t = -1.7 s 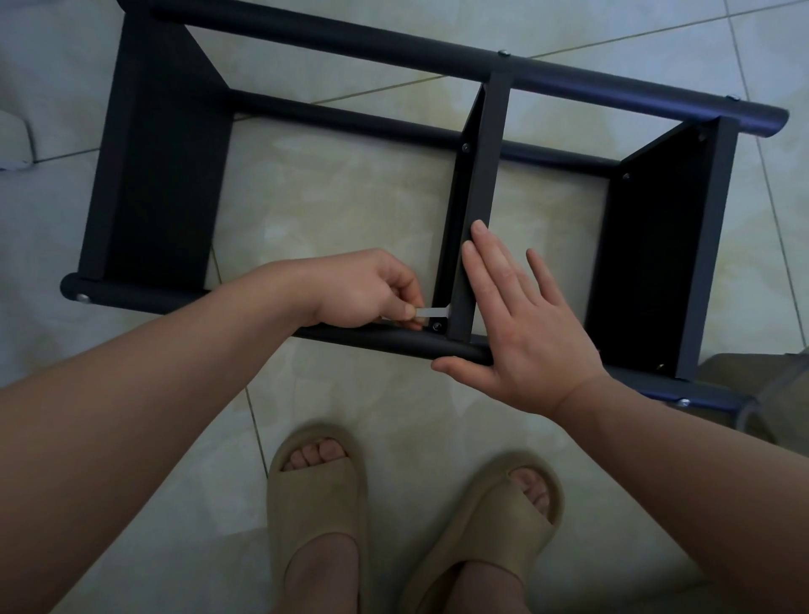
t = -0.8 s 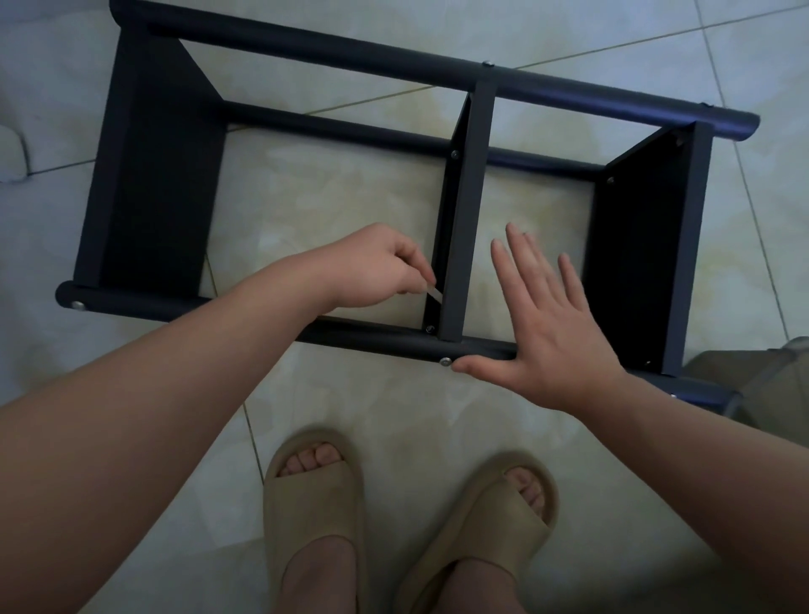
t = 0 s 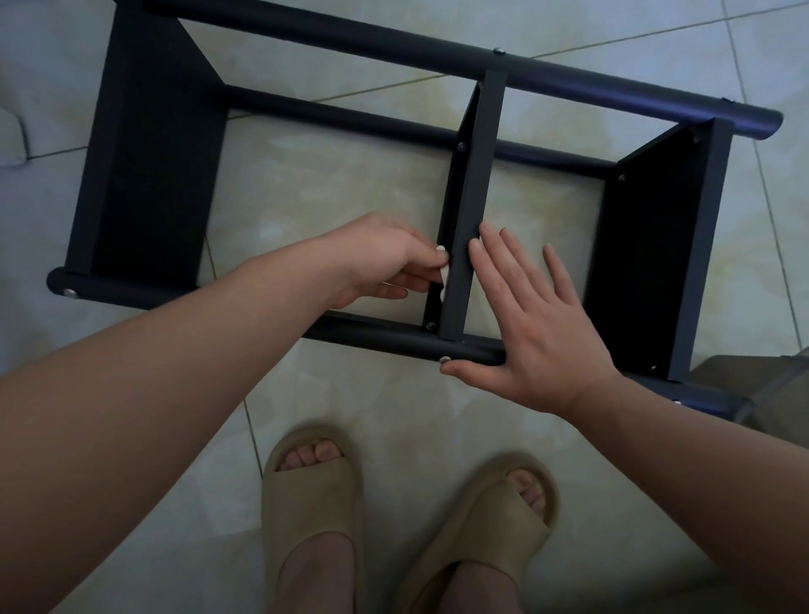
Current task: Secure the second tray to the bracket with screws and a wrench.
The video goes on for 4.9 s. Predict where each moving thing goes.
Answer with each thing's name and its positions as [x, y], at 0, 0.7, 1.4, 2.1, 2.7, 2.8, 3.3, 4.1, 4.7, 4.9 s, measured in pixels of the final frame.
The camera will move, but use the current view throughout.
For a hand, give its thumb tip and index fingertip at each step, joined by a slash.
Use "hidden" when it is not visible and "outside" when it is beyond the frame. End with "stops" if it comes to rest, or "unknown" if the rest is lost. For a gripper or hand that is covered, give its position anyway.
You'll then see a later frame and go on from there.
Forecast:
small silver wrench: [444, 272] [443, 264] [442, 278] [431, 296] [423, 312] [423, 315] [418, 309] [444, 268] [438, 283] [441, 280]
left hand: [446, 256]/[447, 263] [443, 249]/[442, 253] [443, 267]/[447, 278] [418, 285]/[428, 295] [401, 314]/[412, 323] [401, 318]/[409, 328] [404, 301]/[414, 302] [443, 247]/[443, 253] [439, 263]/[440, 268] [441, 262]/[443, 268]

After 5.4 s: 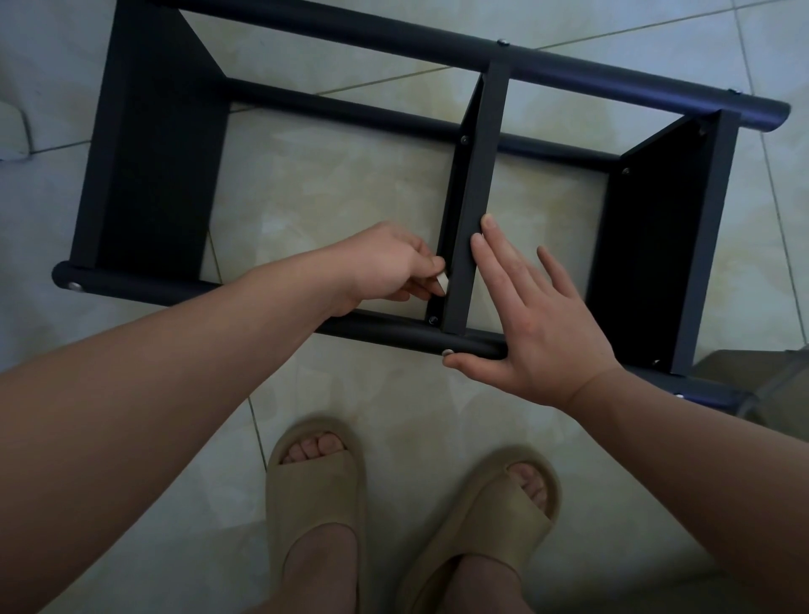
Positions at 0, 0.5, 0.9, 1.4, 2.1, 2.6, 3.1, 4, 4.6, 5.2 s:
small silver wrench: [441, 281] [433, 290] [429, 301] [426, 307] [444, 274] [447, 262] [444, 257] [445, 269] [443, 273] [437, 286]
left hand: [441, 262]/[444, 278] [423, 277]/[427, 289] [409, 299]/[416, 311] [408, 308]/[413, 317] [448, 259]/[447, 268] [448, 249]/[450, 256] [444, 240]/[444, 247] [445, 251]/[446, 260] [443, 255]/[445, 268] [426, 270]/[434, 283]

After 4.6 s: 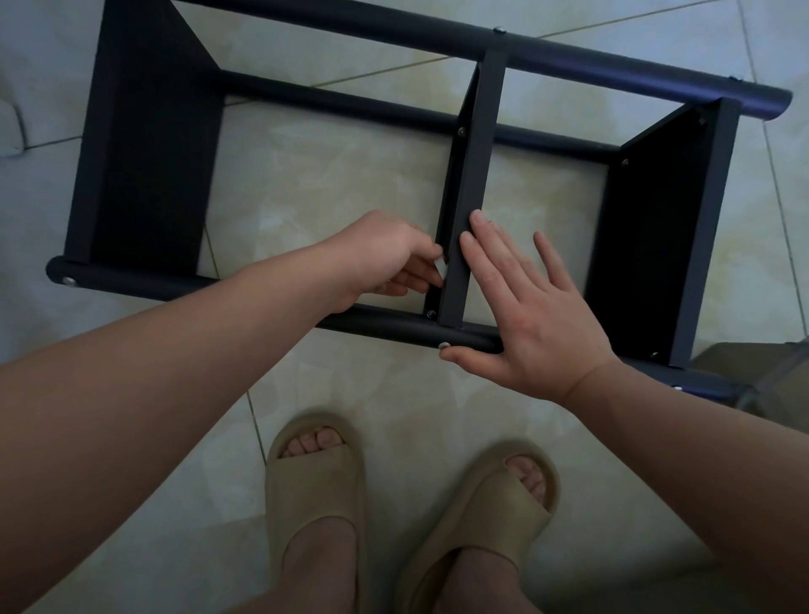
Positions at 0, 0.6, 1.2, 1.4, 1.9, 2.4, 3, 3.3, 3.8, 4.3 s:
small silver wrench: [440, 266] [433, 279] [426, 290] [424, 294] [425, 304] [399, 186] outside outside [372, 49] [430, 442]
black three-tier metal rack: [468, 190] [468, 190] [468, 190] [468, 190] [468, 190] [468, 190] [464, 202] [467, 197] [449, 245] [494, 490]
left hand: [439, 248]/[442, 261] [422, 263]/[431, 276] [411, 283]/[419, 295] [406, 293]/[414, 305] [407, 307]/[410, 316] [372, 202]/[375, 209] [422, 13]/[419, 17] outside [298, 80]/[311, 76] [359, 464]/[378, 447]
right hand: [443, 341]/[472, 233] [443, 341]/[472, 233] [443, 343]/[471, 234] [443, 343]/[472, 233] [444, 343]/[469, 236] [482, 296]/[491, 183] [577, 87]/[578, 53] [631, 41]/[611, 19] [656, 206]/[646, 158] [635, 562]/[647, 504]

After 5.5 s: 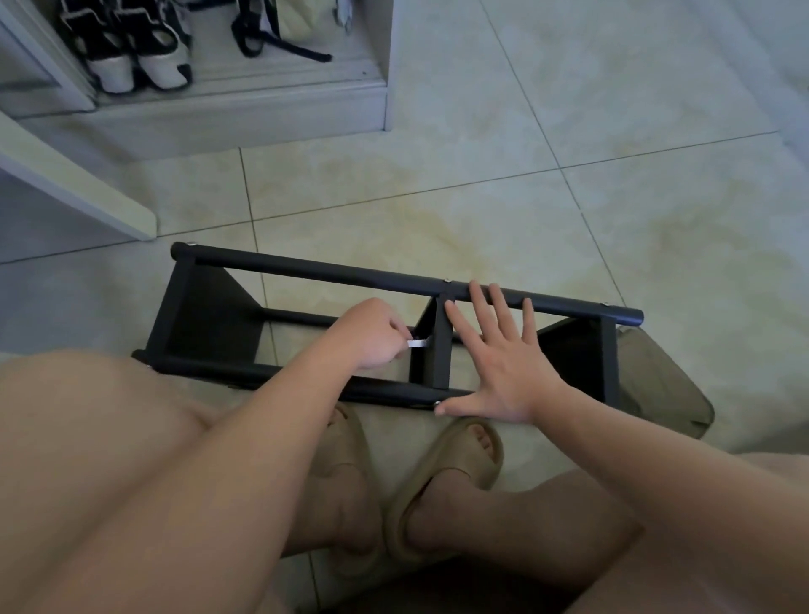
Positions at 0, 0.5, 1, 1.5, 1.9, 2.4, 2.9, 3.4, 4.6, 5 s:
small silver wrench: [416, 343] [419, 347] [429, 336] [428, 336] [428, 335] [427, 348] [424, 354] [421, 360] [408, 374] [424, 357]
left hand: [396, 348]/[410, 354] [415, 343]/[419, 348] [429, 324]/[426, 324] [428, 329]/[426, 327] [427, 321]/[424, 324] [424, 331]/[425, 341] [419, 338]/[422, 350] [411, 350]/[416, 362] [389, 369]/[393, 373] [421, 344]/[426, 351]

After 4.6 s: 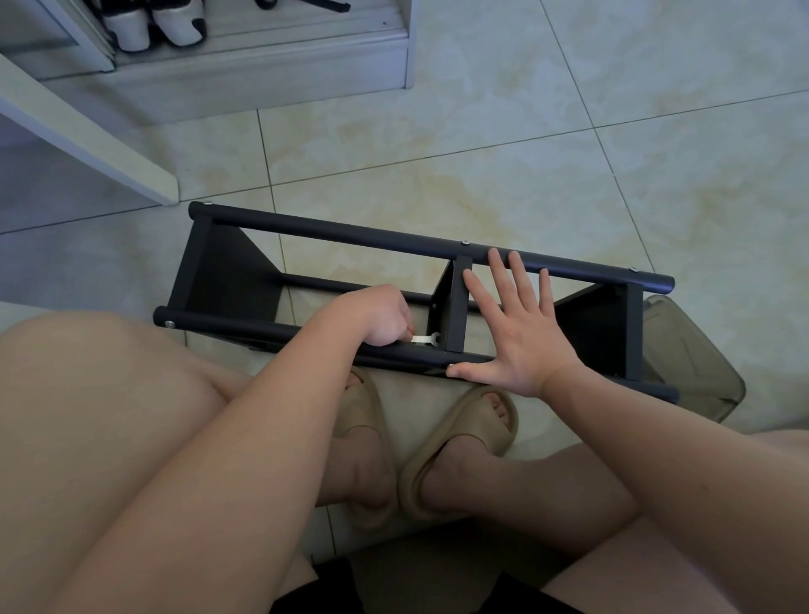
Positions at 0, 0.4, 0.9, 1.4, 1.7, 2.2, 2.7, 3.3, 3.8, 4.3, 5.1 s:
small silver wrench: [423, 339] [440, 321] [440, 300] [444, 304] [445, 305] [442, 316] [438, 321] [434, 332] [426, 331] [438, 314] [446, 301]
left hand: [405, 333]/[408, 338] [438, 308]/[442, 316] [444, 287]/[443, 286] [441, 287]/[442, 291] [438, 292]/[444, 295] [434, 302]/[442, 312] [425, 310]/[434, 320] [419, 329]/[427, 337] [409, 330]/[414, 338] [438, 299]/[440, 308] [440, 283]/[446, 289]

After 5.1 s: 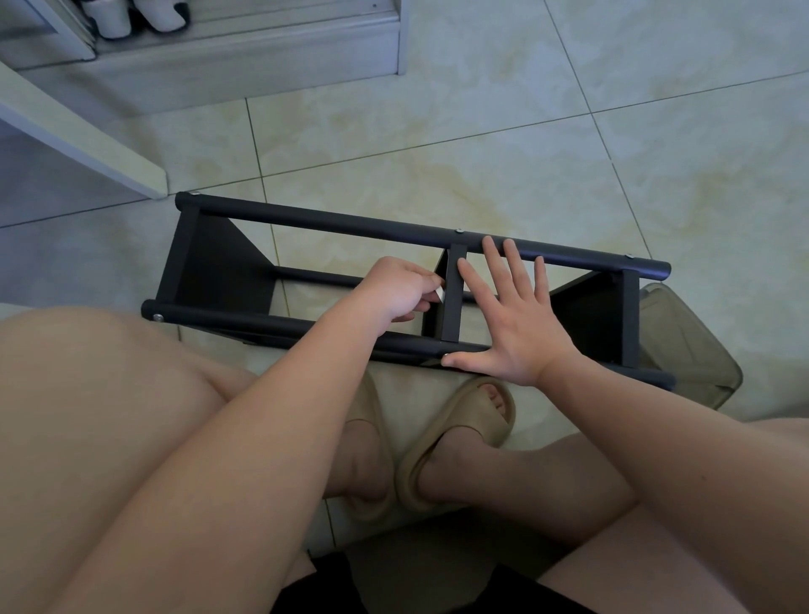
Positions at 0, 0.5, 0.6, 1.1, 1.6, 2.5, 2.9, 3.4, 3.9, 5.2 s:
small silver wrench: [440, 292] [437, 306] [437, 307] [433, 312] [430, 319] [425, 321] [427, 312] [433, 291] [441, 291] hidden
left hand: [434, 275]/[440, 281] [433, 289]/[435, 302] [432, 289]/[436, 302] [423, 296]/[431, 310] [417, 310]/[425, 321] [408, 320]/[411, 331] [416, 311]/[425, 313] [433, 269]/[437, 274] [440, 275]/[443, 279] [435, 285]/[437, 302]

